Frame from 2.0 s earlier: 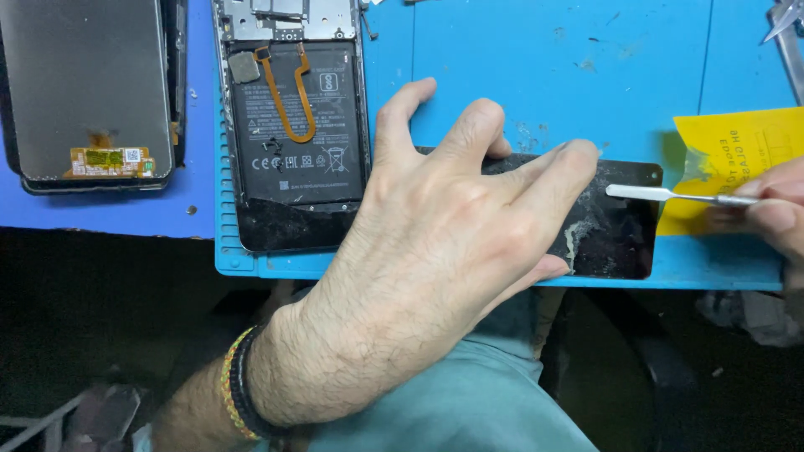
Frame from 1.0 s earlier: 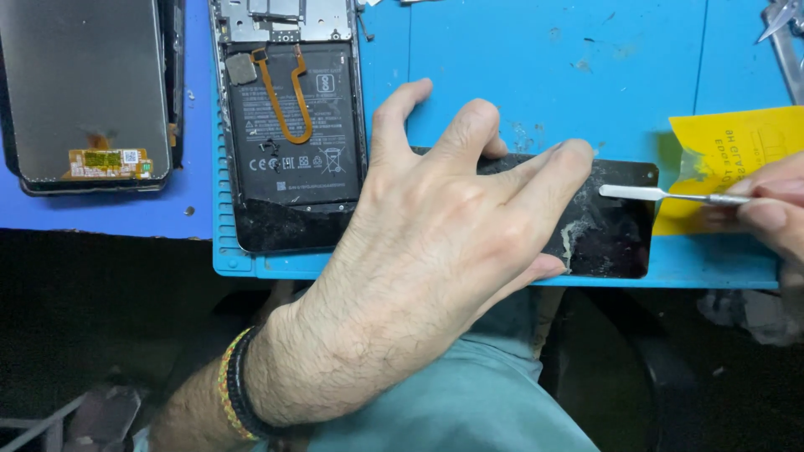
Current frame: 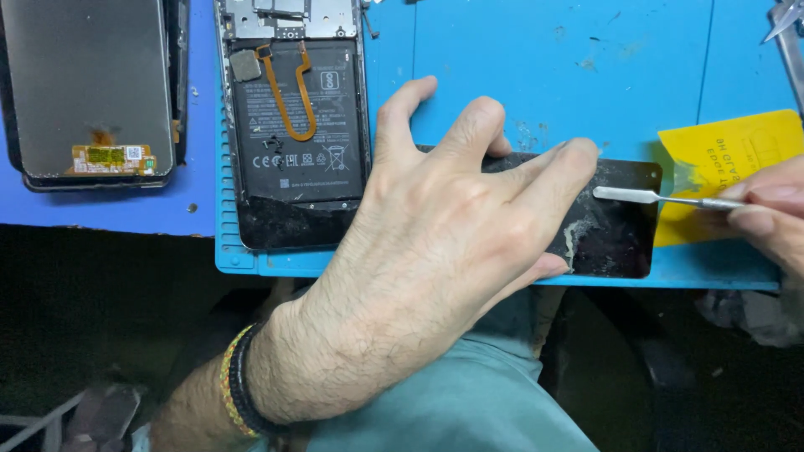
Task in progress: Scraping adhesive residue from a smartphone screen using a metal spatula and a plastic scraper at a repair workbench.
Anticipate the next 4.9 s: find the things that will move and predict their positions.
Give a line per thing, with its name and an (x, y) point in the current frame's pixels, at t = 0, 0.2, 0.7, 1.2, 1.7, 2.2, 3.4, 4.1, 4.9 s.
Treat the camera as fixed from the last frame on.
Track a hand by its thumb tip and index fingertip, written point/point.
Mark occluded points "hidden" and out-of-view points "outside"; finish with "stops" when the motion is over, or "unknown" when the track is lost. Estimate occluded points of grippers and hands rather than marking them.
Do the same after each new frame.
metal spatula: (707, 203) (719, 203) (719, 203) (712, 202) (708, 203) (713, 201) outside (750, 79) (750, 79)
left hand: (557, 266)/(562, 169) (556, 264)/(566, 163) (551, 264)/(562, 167) (552, 265)/(559, 169) (552, 266)/(561, 170) (553, 265)/(561, 169) (563, 255)/(577, 174) (527, 245)/(567, 218) (512, 259)/(569, 253)
right hand: (726, 205)/(711, 219) (741, 202)/(727, 226) (721, 204)/(720, 222) (747, 201)/(711, 222) (731, 200)/(716, 222) (734, 195)/(714, 226) outside (708, 199)/(722, 99) (670, 241)/(699, 140)

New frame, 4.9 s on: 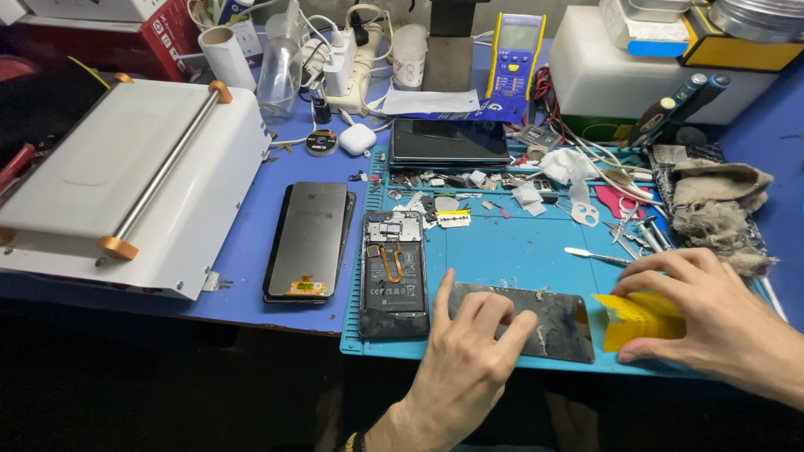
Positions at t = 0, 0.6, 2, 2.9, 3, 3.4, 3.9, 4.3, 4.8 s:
yellow plastic sheet: (642, 321) (606, 331) (612, 317) (609, 321) (607, 318) (605, 323) (605, 321) (588, 314) (578, 310)
left hand: (499, 331)/(524, 324) (567, 331)/(569, 331) (523, 358)/(506, 279) (514, 363)/(499, 292) (512, 354)/(498, 290) (511, 358)/(499, 289) (518, 364)/(498, 302) (519, 363)/(498, 297) (518, 361)/(499, 294)
right hand: (623, 362)/(614, 295) (566, 370)/(581, 301) (606, 325)/(581, 313) (602, 331)/(578, 319) (595, 333)/(568, 318) (595, 333)/(570, 318) (603, 322)/(572, 317) (576, 315)/(557, 308) (566, 310)/(550, 306)

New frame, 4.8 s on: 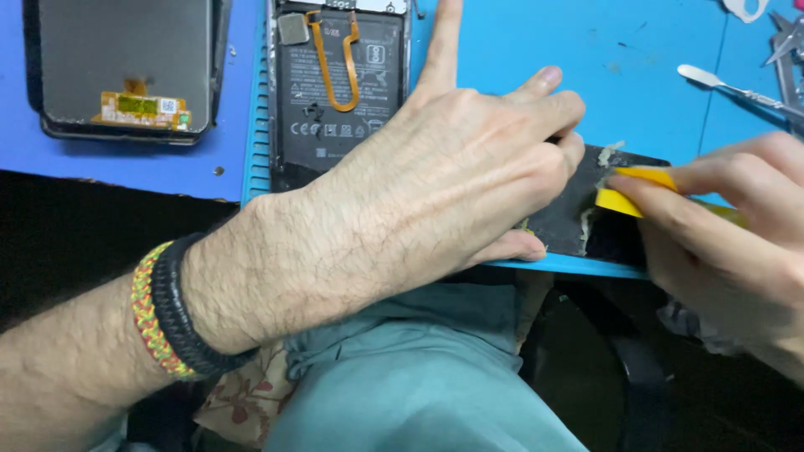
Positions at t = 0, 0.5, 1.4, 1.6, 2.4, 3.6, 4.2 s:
yellow plastic sheet: (668, 188) (691, 192) (697, 191) (675, 179) (662, 177) (677, 183) (686, 187)
right hand: (640, 183)/(616, 174) (660, 204)/(635, 177) (665, 205)/(643, 178) (634, 190)/(626, 168) (629, 190)/(619, 165) (648, 200)/(623, 171) (662, 207)/(642, 178)

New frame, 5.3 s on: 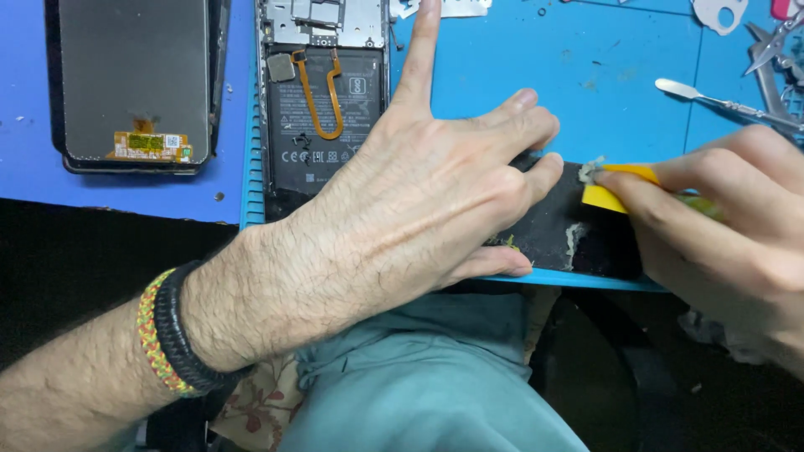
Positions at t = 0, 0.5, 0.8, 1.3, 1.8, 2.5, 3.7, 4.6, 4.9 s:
yellow plastic sheet: (652, 182) (646, 174) (643, 176) (677, 189) (659, 179) (675, 184) (671, 186) (652, 181) (647, 174)
left hand: (526, 269)/(530, 156) (527, 270)/(523, 155) (526, 272)/(525, 159) (529, 272)/(522, 160) (530, 272)/(517, 164) (532, 272)/(519, 162) (530, 269)/(516, 168) (528, 270)/(512, 172) (528, 270)/(524, 168)
right hand: (625, 191)/(610, 172) (611, 192)/(608, 165) (605, 184)/(597, 168) (656, 200)/(633, 178) (623, 197)/(616, 170) (648, 202)/(625, 175) (648, 200)/(628, 181) (627, 201)/(615, 173) (621, 192)/(607, 167)

